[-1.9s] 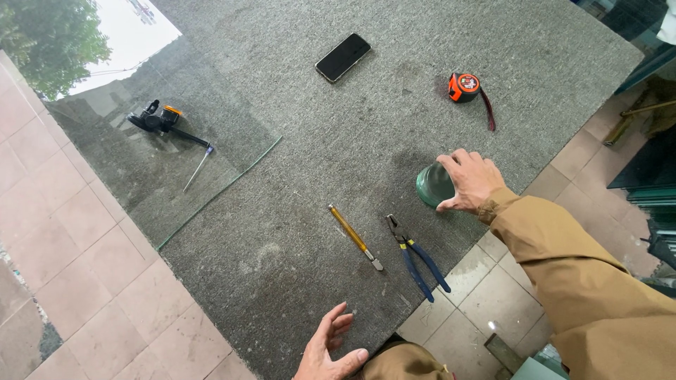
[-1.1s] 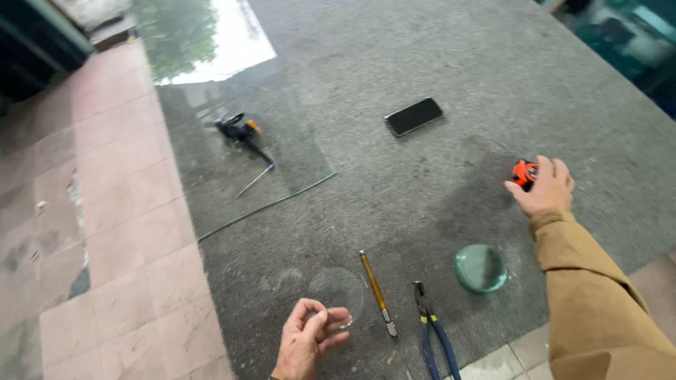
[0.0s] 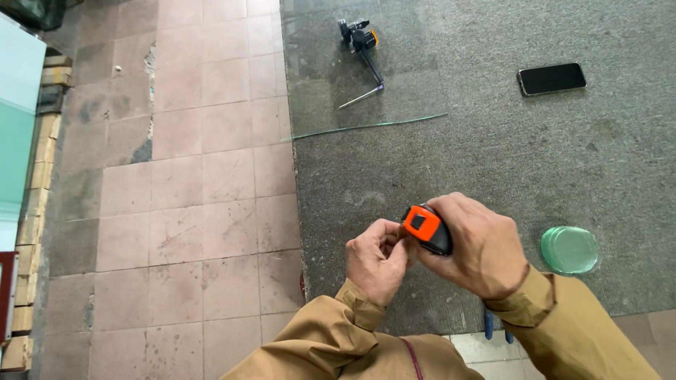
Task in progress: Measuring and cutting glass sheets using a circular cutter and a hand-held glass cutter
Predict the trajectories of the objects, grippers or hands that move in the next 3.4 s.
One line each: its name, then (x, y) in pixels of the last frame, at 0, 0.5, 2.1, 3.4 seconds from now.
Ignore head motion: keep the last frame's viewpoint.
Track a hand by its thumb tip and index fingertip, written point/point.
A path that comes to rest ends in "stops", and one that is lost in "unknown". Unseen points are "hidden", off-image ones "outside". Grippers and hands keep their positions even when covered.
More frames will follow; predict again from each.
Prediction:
orange and black tape measure: (427, 229) (500, 254) (534, 238) outside
clear glass disc: (404, 202) (372, 192) (378, 204) hidden
left hand: (405, 238)/(408, 239) (354, 203)/(351, 198) (359, 210)/(358, 203) unknown
right hand: (416, 247)/(426, 212) (499, 266)/(496, 230) (494, 228)/(480, 214) (537, 253)/(570, 206)

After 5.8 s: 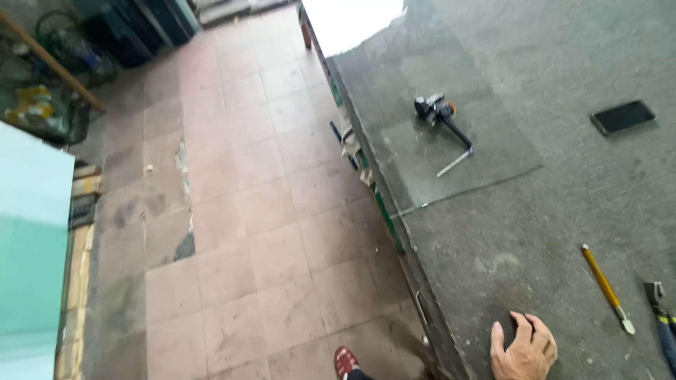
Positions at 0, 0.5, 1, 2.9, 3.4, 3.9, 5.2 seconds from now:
black circular glass cutter with orange knob: (436, 110) (436, 110) (436, 110) (436, 110) (436, 110) (443, 109) (523, 142)
thin swab with purple tip: (455, 163) (455, 163) (464, 158) (441, 78) stops

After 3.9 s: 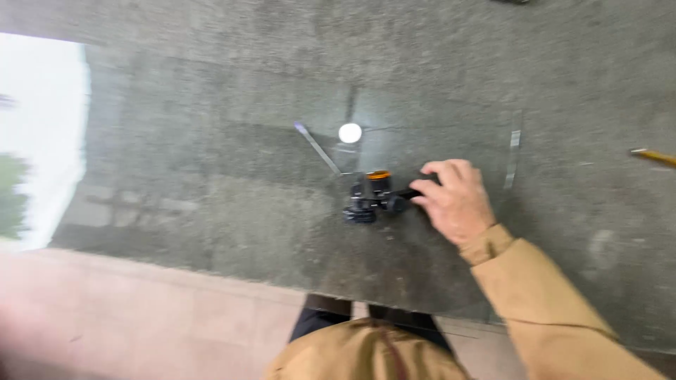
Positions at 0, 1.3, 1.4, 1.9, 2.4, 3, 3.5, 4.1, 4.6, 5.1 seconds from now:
black circular glass cutter with orange knob: (377, 198) (509, 125) (508, 123) (509, 82) (477, 75) (474, 87) (440, 68) (474, 68) (522, 65) (503, 56)
left hand: (631, 312)/(657, 285) (443, 149)/(479, 117) (439, 147)/(479, 114) (486, 115)/(480, 94) (472, 110)/(471, 100) (455, 98)/(462, 96) (447, 98)/(453, 96) (472, 107)/(465, 94) (493, 129)/(478, 98) (489, 106)/(470, 88)
right hand: (411, 197)/(415, 186) (522, 159)/(531, 154) (523, 159)/(531, 154) (550, 93)/(561, 80) (512, 63)/(512, 47) (522, 67)/(522, 54) unknown

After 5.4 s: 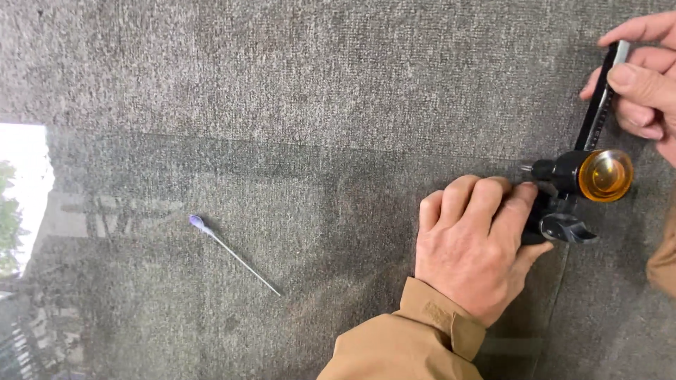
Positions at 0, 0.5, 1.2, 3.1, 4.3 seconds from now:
black circular glass cutter with orange knob: (573, 185) (575, 188) (576, 230) (525, 245) (562, 233)
left hand: (559, 240)/(528, 186) (550, 246)/(523, 189) (555, 239)/(538, 186) (480, 201)/(490, 201) (562, 238)/(539, 184)
right hand: (613, 69)/(609, 40) (613, 71)/(609, 44) outside (601, 286)/(617, 273) (560, 231)/(571, 211)

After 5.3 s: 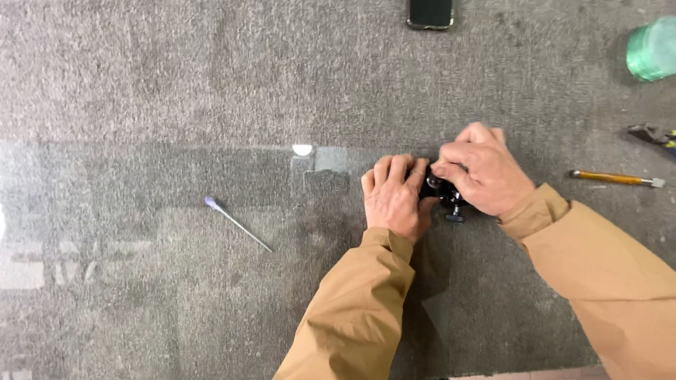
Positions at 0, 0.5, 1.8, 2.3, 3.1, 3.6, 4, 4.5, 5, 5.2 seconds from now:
black circular glass cutter with orange knob: (443, 188) (459, 187) stops
thin swab with purple tip: (239, 224) (239, 224) (430, 307) (466, 271) (455, 238) (418, 211) (449, 234) (469, 157) (538, 132) (420, 181)
left hand: (433, 203)/(425, 163) (350, 195)/(324, 171) (409, 279)/(410, 288) (493, 270)/(487, 274) (341, 228)/(303, 214) (338, 229)/(303, 210) (338, 230)/(301, 210) (340, 228)/(304, 209) (340, 227)/(304, 207) (336, 231)/(298, 210)
right hand: (430, 168)/(450, 176) (547, 149)/(541, 145) (570, 291)/(556, 284) (539, 281)/(535, 271) (480, 262)/(472, 264) (428, 242)/(424, 243) (478, 260)/(466, 264) (503, 155)/(496, 157) (570, 162)/(562, 166) (440, 224)/(432, 229)

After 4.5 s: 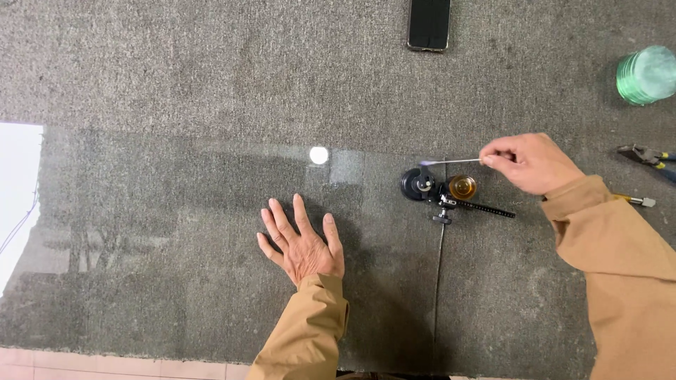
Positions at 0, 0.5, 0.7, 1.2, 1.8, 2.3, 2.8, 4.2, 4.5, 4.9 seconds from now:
black circular glass cutter with orange knob: (443, 190) (443, 190) (443, 190) (443, 190) (443, 189) (439, 198) (412, 199) (443, 164) (450, 174) (448, 181)
thin swab with purple tip: (452, 161) (512, 138) (401, 178) (315, 193) stops
left hand: (326, 217)/(295, 198) (326, 216)/(295, 196) (323, 219)/(290, 198) (261, 224)/(224, 210) (272, 218)/(232, 203) (279, 220)/(234, 201) (279, 220)/(230, 200) (281, 220)/(225, 202) stops
right hand: (484, 161)/(479, 163) (542, 168)/(536, 172) (415, 217)/(408, 222) (420, 232)/(412, 235) (484, 198)/(488, 200) (470, 219)/(482, 228) (408, 238)/(414, 247) (441, 136)/(482, 101) (471, 162)/(505, 136) (467, 178)/(510, 162)

